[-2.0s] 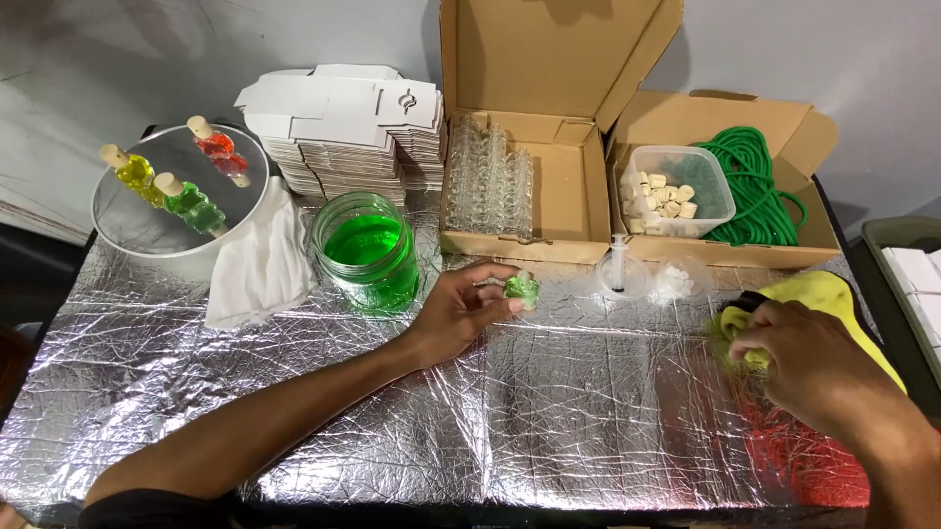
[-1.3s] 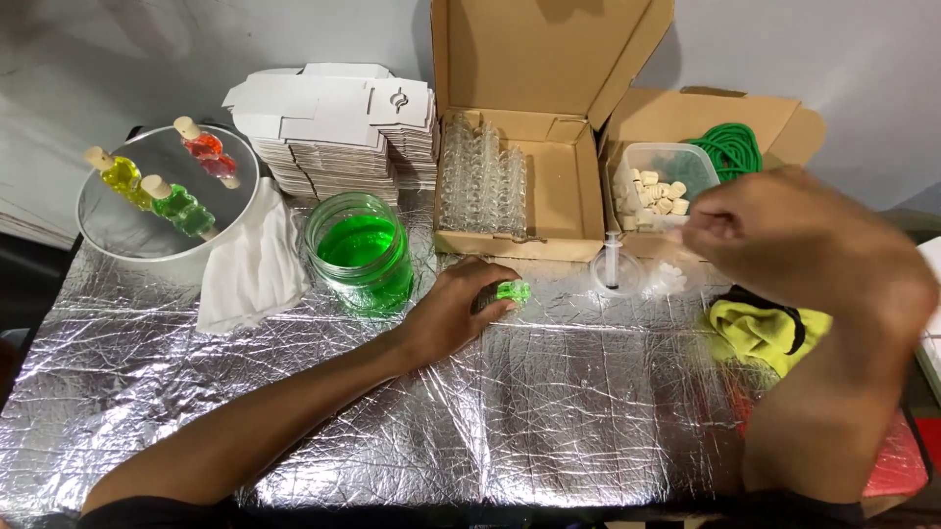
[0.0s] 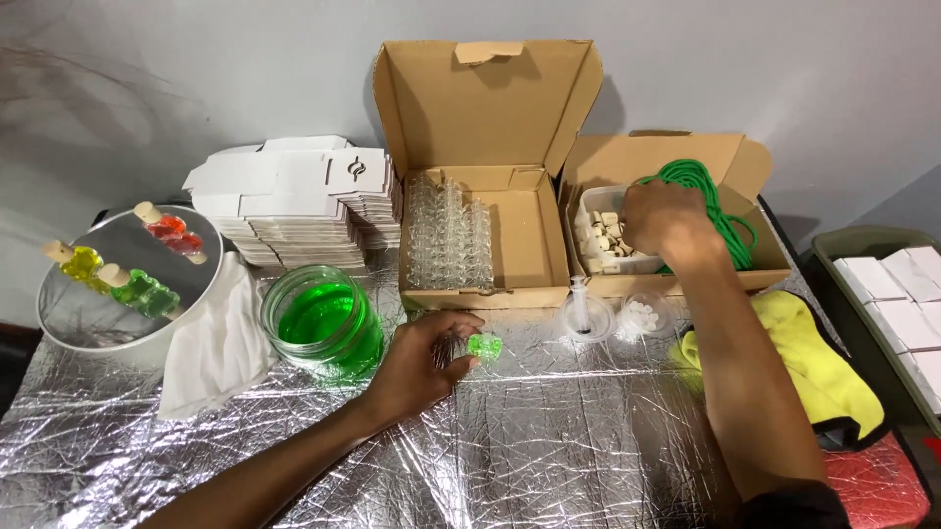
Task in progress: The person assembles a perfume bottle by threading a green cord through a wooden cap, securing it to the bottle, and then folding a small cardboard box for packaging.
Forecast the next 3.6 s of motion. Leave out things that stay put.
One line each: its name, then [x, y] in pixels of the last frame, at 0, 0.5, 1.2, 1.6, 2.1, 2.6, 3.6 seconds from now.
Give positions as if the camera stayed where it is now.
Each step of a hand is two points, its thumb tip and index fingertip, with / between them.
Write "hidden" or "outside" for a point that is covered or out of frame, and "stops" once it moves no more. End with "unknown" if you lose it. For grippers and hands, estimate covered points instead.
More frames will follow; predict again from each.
left hand: [474, 363]/[483, 327] [472, 370]/[480, 327] [484, 374]/[497, 330] [476, 364]/[491, 341] [481, 365]/[493, 324] [495, 384]/[519, 354] [474, 358]/[479, 333]
right hand: [636, 224]/[641, 229] [631, 226]/[641, 225] [568, 318]/[539, 322] [530, 374]/[528, 376] [589, 290]/[538, 293] [647, 215]/[650, 216] [530, 346]/[515, 337]

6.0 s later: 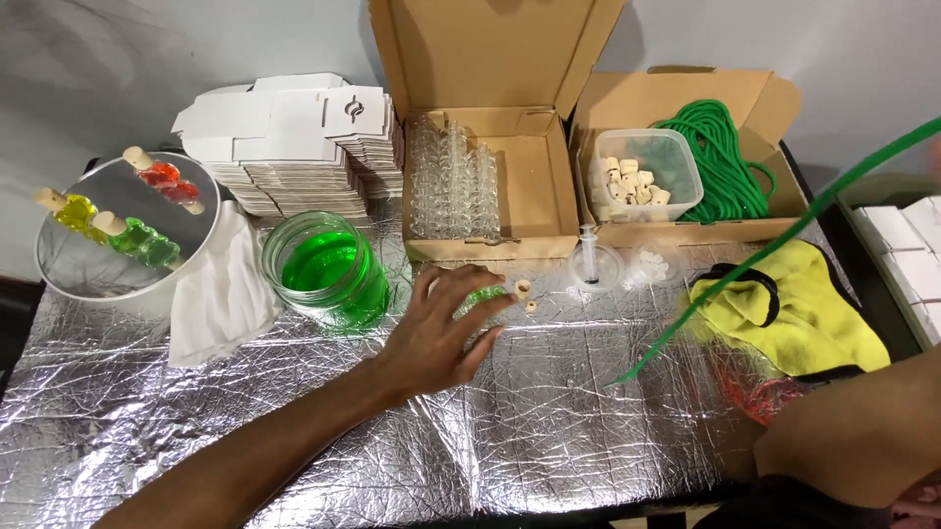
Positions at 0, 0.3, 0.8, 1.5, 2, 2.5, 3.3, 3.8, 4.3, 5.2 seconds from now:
wooden bottle cap: [523, 288] [523, 288] [523, 288] [523, 288] [523, 288] [523, 288] [523, 288] [528, 296] [535, 281] [490, 309]
green cord piece: [772, 245] [643, 331] [639, 359] [674, 394] [676, 397] [666, 394] [615, 380] [542, 314] [602, 381] [567, 358]
left hand: [498, 327]/[515, 300] [495, 326]/[513, 299] [498, 328]/[515, 298] [463, 318]/[483, 269] [467, 308]/[482, 268] [476, 306]/[486, 269] [484, 310]/[502, 283] [465, 306]/[492, 278] [493, 326]/[496, 281] [496, 327]/[501, 298]
right hand: [858, 211]/[839, 215] [627, 305]/[639, 305] [567, 308]/[574, 324] [591, 377]/[595, 381] [584, 381]/[593, 384] [591, 381]/[590, 384] [560, 316]/[548, 304] [529, 316]/[525, 290] [536, 302]/[531, 282] [524, 316]/[512, 311]

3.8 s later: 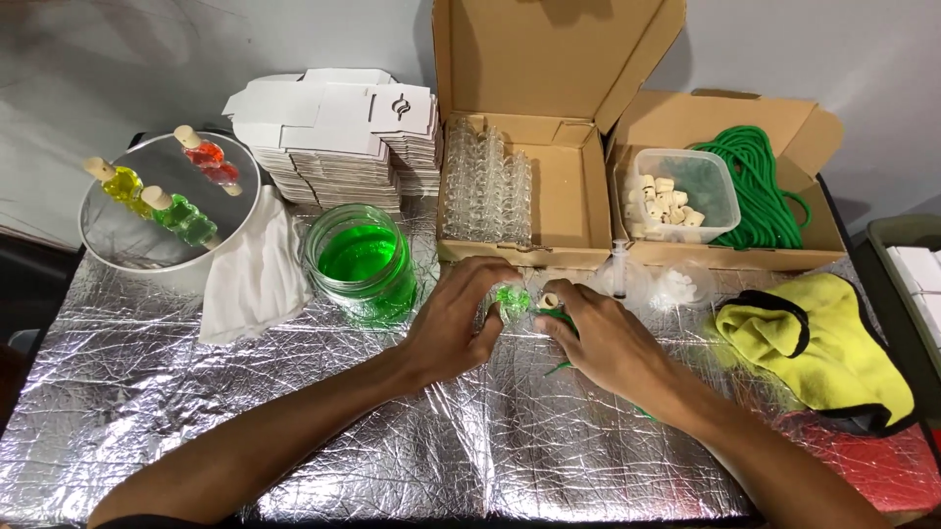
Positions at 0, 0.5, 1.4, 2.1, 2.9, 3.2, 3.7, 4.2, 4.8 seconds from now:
wooden bottle cap: [550, 301] [560, 287] [514, 310] [511, 317] [489, 319] [487, 318] [488, 319] [486, 314] [499, 294]
green cord piece: [562, 320] [619, 392] [586, 366] [570, 343] [584, 340] [599, 387] [571, 370] [547, 356] [553, 357]
left hand: [487, 305]/[517, 280] [514, 327]/[522, 284] [517, 328]/[525, 300] [506, 323]/[527, 313] [508, 318]/[513, 322] [508, 314]/[512, 323] [510, 317]/[514, 325] [509, 308]/[512, 321] [490, 290]/[525, 245]
right hand: [548, 321]/[546, 295] [559, 307]/[555, 287] [546, 321]/[534, 314] [540, 332]/[528, 336] [540, 331]/[526, 321] [546, 327]/[530, 317] [540, 336]/[526, 318] [550, 324]/[537, 321] [562, 319]/[552, 311]

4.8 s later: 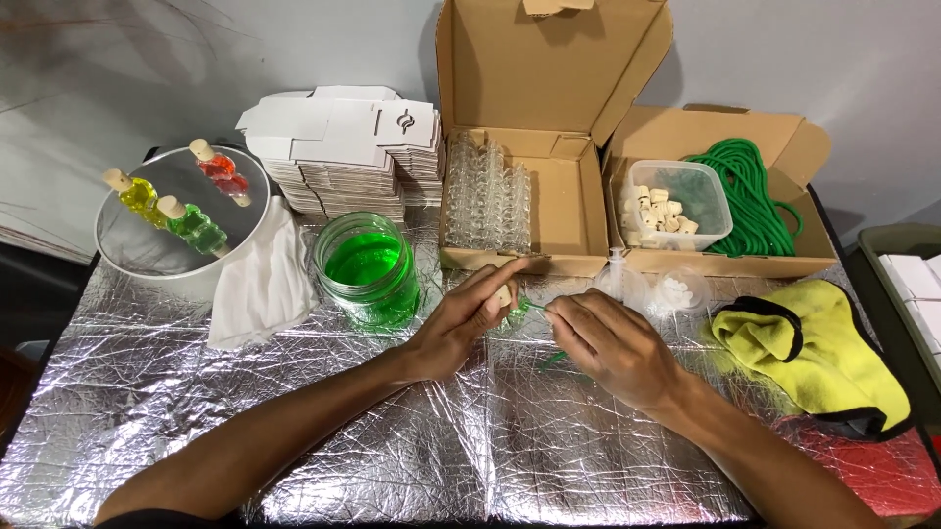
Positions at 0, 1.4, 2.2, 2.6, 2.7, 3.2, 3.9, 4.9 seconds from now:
wooden bottle cap: [503, 297] [515, 317] [518, 317] [517, 320] [516, 320] [521, 321] [520, 329] [524, 361]
green cord piece: [556, 360] [547, 363] [657, 359] [658, 358] [659, 359] [644, 316] [641, 323] [544, 392]
left hand: [494, 293]/[527, 251] [514, 312]/[518, 320] [519, 315]/[522, 318] [517, 307]/[517, 324] [517, 308]/[517, 324] [522, 327]/[523, 316] [513, 317]/[522, 294] [525, 334]/[538, 294]
right hand: [563, 324]/[554, 315] [547, 334]/[536, 322] [549, 333]/[538, 321] [550, 335]/[540, 326] [550, 332]/[539, 323] [553, 340]/[536, 326] [533, 346]/[519, 329] [540, 359]/[535, 359]

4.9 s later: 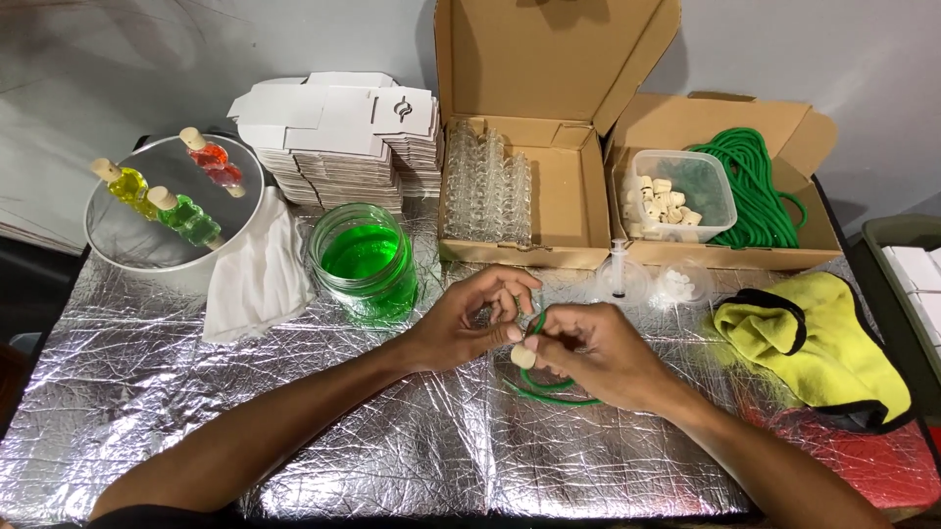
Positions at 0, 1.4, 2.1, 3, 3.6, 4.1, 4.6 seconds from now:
wooden bottle cap: [523, 356] [520, 325] [521, 320] [520, 315] [486, 273] [480, 269] [474, 271]
green cord piece: [544, 388] [546, 379] [550, 384] [559, 333] [545, 281] [561, 263] [564, 266]
left hand: [525, 329]/[538, 288] [517, 310]/[531, 309] [517, 324]/[528, 305] [516, 319]/[528, 301] [484, 270]/[514, 253] [480, 268]/[492, 268] [471, 263]/[491, 253]
right hand: [539, 354]/[534, 354] [543, 334]/[535, 330] [515, 356]/[513, 330] [578, 285]/[548, 320] [601, 280]/[578, 280] [640, 259]/[631, 250] [645, 262]/[629, 245]

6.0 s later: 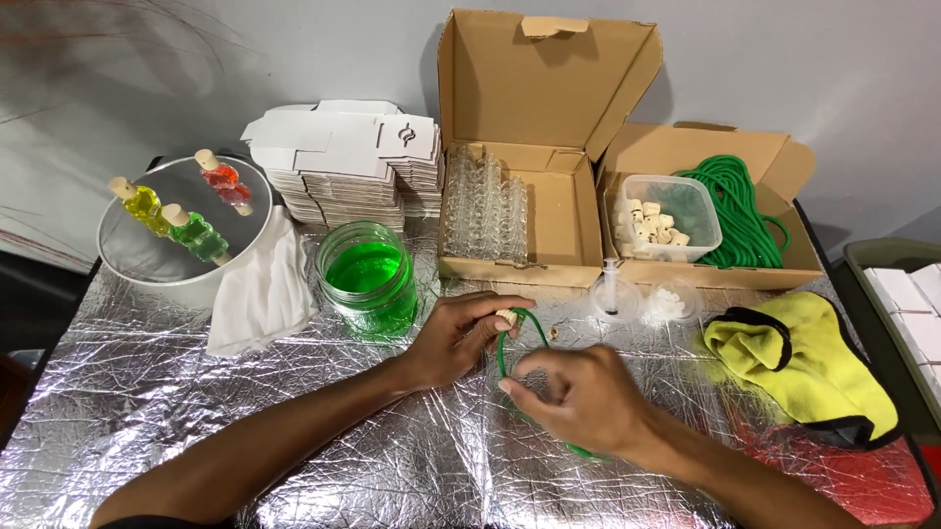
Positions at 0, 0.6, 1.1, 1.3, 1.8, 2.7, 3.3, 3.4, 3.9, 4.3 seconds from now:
wooden bottle cap: [506, 319] [502, 324] [470, 297] [468, 297] hidden hidden hidden hidden hidden hidden
green cord piece: [507, 367] [533, 384] [563, 321] [565, 329] [526, 366] [532, 346] [505, 351] [504, 351] [492, 354] [561, 319]
left hand: [504, 320]/[528, 303] [499, 320]/[523, 325] [461, 288]/[484, 298] [453, 284]/[476, 303] [531, 382]/[541, 349] [522, 347]/[535, 341] [525, 353]/[538, 342] [525, 352]/[536, 340] [520, 349]/[532, 338] [526, 348]/[531, 330]
right hand: [511, 389]/[525, 390] [518, 397]/[506, 402] [643, 346]/[644, 385] [630, 353]/[629, 385] [548, 384]/[535, 394] [564, 364]/[547, 334] [556, 351]/[542, 332] [557, 350]/[544, 331] [562, 352]/[539, 335] [623, 306]/[615, 300]

